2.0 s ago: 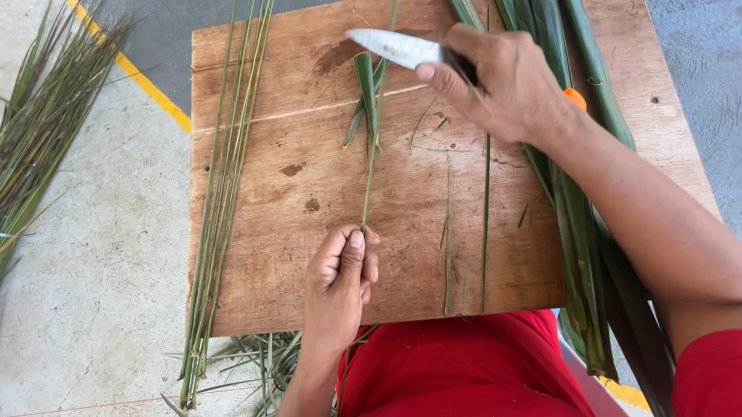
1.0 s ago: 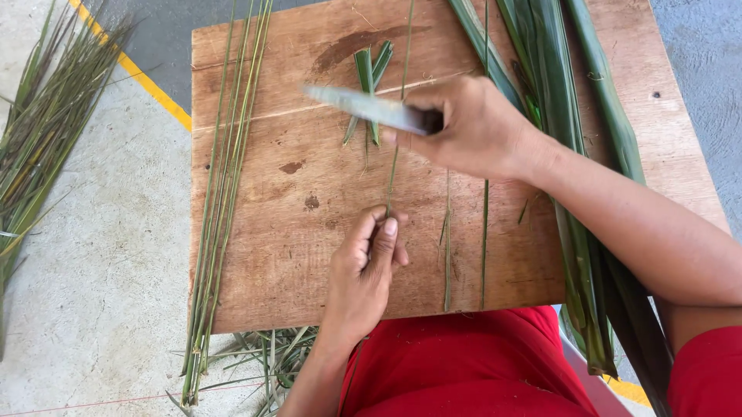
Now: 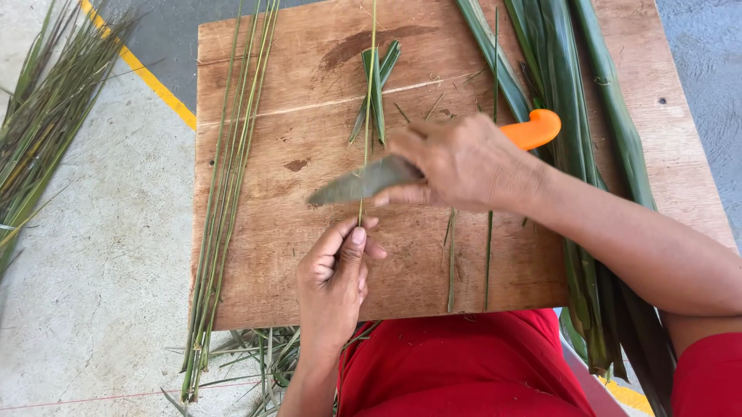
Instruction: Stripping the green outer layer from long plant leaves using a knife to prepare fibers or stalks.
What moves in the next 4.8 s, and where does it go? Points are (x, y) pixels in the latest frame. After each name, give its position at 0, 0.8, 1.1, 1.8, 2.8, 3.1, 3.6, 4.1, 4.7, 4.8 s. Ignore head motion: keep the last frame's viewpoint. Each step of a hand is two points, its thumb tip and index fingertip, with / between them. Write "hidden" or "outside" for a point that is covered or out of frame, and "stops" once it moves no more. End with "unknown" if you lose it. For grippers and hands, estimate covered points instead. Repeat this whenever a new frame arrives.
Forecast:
knife with orange handle: (431, 160) (435, 166) (476, 57) (432, 155) (473, 47) (483, 112) (485, 127) outside outside outside
thin leaf midrib: (368, 127) (384, 126) (385, 135) (381, 124) (411, 144) (373, 150) (359, 155) (621, 24) (560, 38) (484, 43)
left hand: (360, 233)/(376, 228) (364, 241)/(380, 233) (360, 263)/(377, 251) (361, 233)/(381, 247) (354, 294)/(371, 308) (278, 314)/(296, 304) (200, 303)/(202, 267) (481, 159)/(458, 97) (488, 159)/(508, 129) (429, 178)/(445, 140)
right hand: (384, 205)/(412, 161) (386, 213)/(403, 165) (428, 63)/(468, 60) (391, 195)/(404, 156) (422, 75)/(460, 64) (426, 121)/(456, 76) (449, 115)/(447, 111) outside outside outside

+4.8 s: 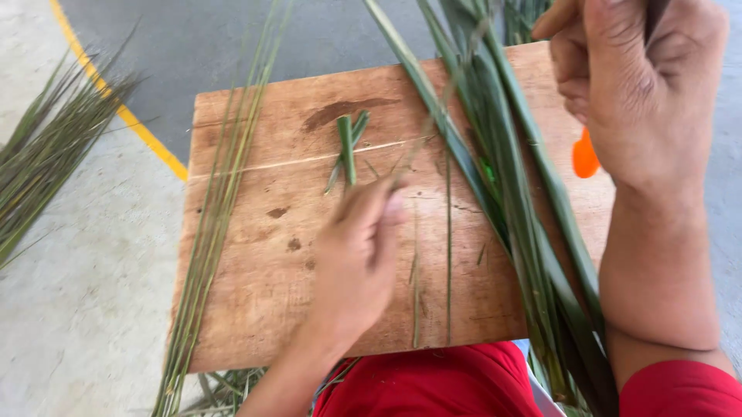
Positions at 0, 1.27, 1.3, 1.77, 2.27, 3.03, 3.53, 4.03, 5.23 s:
knife with orange handle: (632, 58) (587, 89) (586, 93) (556, 102) (601, 90) outside hidden hidden (542, 152)
thin leaf midrib: (438, 110) (226, 221) stops
long dark green leaf: (562, 214) (562, 214) (562, 214) (537, 188) (568, 195) (713, 206) hidden hidden (580, 169)
long green leaf with pale underside: hidden hidden hidden hidden hidden (530, 159) (530, 159) (515, 178) (408, 167)
left hand: (395, 213)/(408, 182) (218, 322)/(171, 305) (220, 319)/(171, 302) (333, 260)/(310, 230) (430, 242)/(432, 222) (569, 285)/(568, 241) (575, 292)/(579, 245) (560, 262)/(540, 233) (427, 188)/(427, 186)
right hand: outside/(557, 53) (531, 94)/(567, 83) (530, 97)/(566, 86) (530, 117)/(559, 121) (558, 74)/(568, 89) outside unknown

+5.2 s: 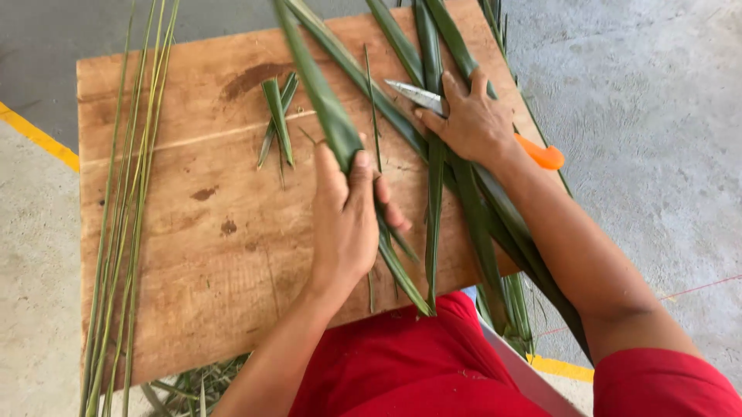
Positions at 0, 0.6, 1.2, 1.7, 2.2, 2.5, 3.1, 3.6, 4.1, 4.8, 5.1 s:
knife with orange handle: (470, 118) (466, 119) (506, 128) (537, 180) (535, 157) (563, 118) (317, 176) (316, 190) (315, 197) (337, 163) (341, 124)
long green leaf with pale underside: (342, 139) (335, 112) (330, 89) (440, 63) (431, 75) (368, 85) (281, 120) (285, 127) (282, 134) (287, 158) (304, 184)
narrow green leaf with pale stripe: (408, 133) (408, 133) (408, 133) (463, 165) (429, 156) stops
left hand: (364, 157)/(364, 155) (179, 304)/(198, 272) (348, 123)/(345, 128) (436, 97)/(420, 83) (428, 91)/(428, 89) (361, 105)/(369, 113) (263, 169)/(284, 173) (260, 181)/(283, 194) (264, 217)/(284, 221) (251, 286)/(264, 308) (235, 371)/(255, 375)
right hand: (419, 115)/(450, 72) (422, 116)/(441, 78) (468, 147)/(472, 118) (501, 186)/(502, 161) (500, 167)/(519, 141) (520, 107)/(545, 80) (288, 148)/(292, 165) (287, 167)/(275, 162) (297, 223)/(280, 156) (312, 183)/(306, 104) (317, 149)/(317, 39)

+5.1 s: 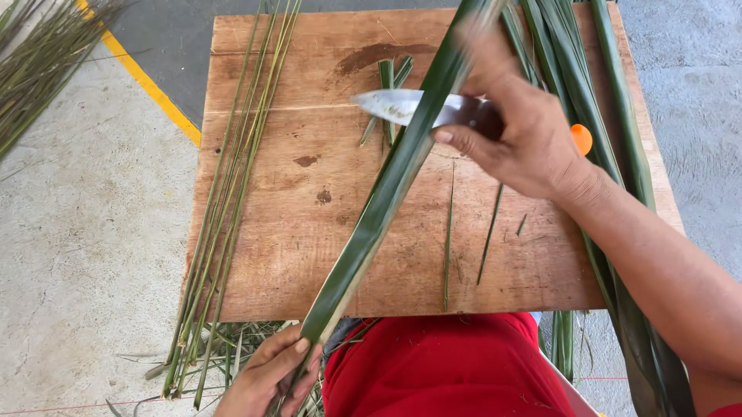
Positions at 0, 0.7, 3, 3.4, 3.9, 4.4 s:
knife with orange handle: (473, 116) (425, 221) (651, 43) (544, 127) (470, 205) (478, 176)
long green leaf with pale underside: (397, 174) (391, 170) (349, 182) (399, 150) (448, 149) (432, 145)
left hand: (308, 337)/(323, 346) (348, 263)/(369, 255) (274, 366)/(295, 357) (336, 287)/(351, 282) (399, 244)/(403, 234) (372, 260)/(378, 262)
right hand: (438, 138)/(475, 30) (391, 247)/(371, 182) outside/(656, 16) (603, 45)/(509, 58) (473, 168)/(453, 191) (472, 146)/(461, 184)

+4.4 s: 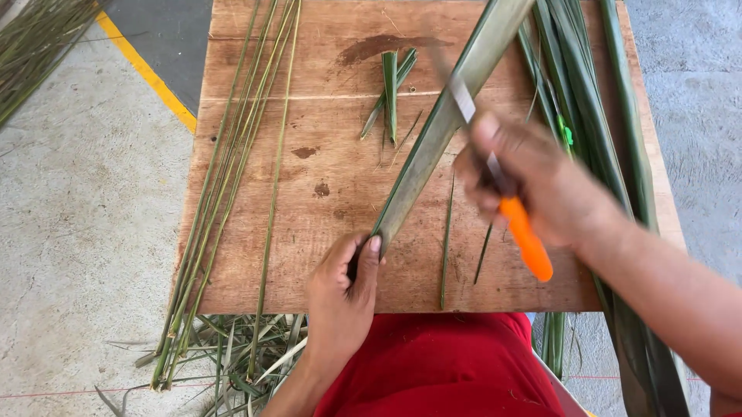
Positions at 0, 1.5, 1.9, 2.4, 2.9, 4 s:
knife with orange handle: (489, 160) (423, 240) (420, 214) (431, 116) (445, 107) (432, 202)
long green leaf with pale underside: (441, 127) (414, 127) (402, 131) (404, 154) (419, 142) (463, 148)
left hand: (375, 244)/(380, 247) (377, 246)/(395, 258) (351, 252)/(373, 268) (330, 331)/(334, 352) (329, 364)/(345, 355) unknown
right hand: (485, 127)/(470, 168) (401, 266)/(392, 193) (400, 254)/(399, 176) (421, 146)/(428, 103) (441, 115)/(435, 98) (436, 231)/(418, 183)

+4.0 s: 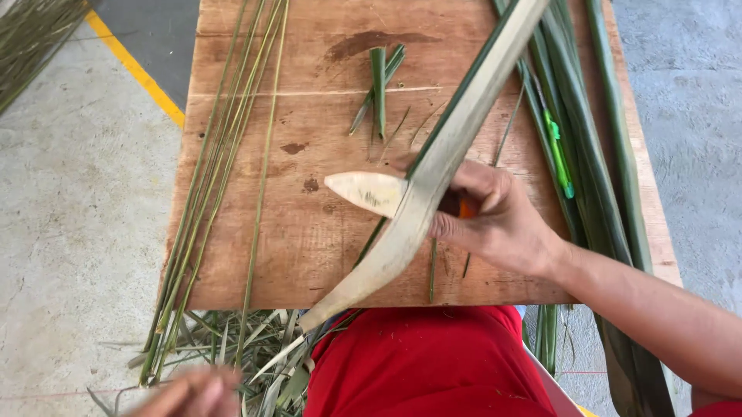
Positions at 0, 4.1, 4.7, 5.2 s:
knife with orange handle: (417, 199) (271, 252) (411, 217) (347, 297)
long green leaf with pale underside: (446, 145) (417, 230) hidden hidden
right hand: (422, 227)/(403, 181) (216, 305)/(238, 313) (365, 209)/(363, 231) (320, 312)/(301, 303)

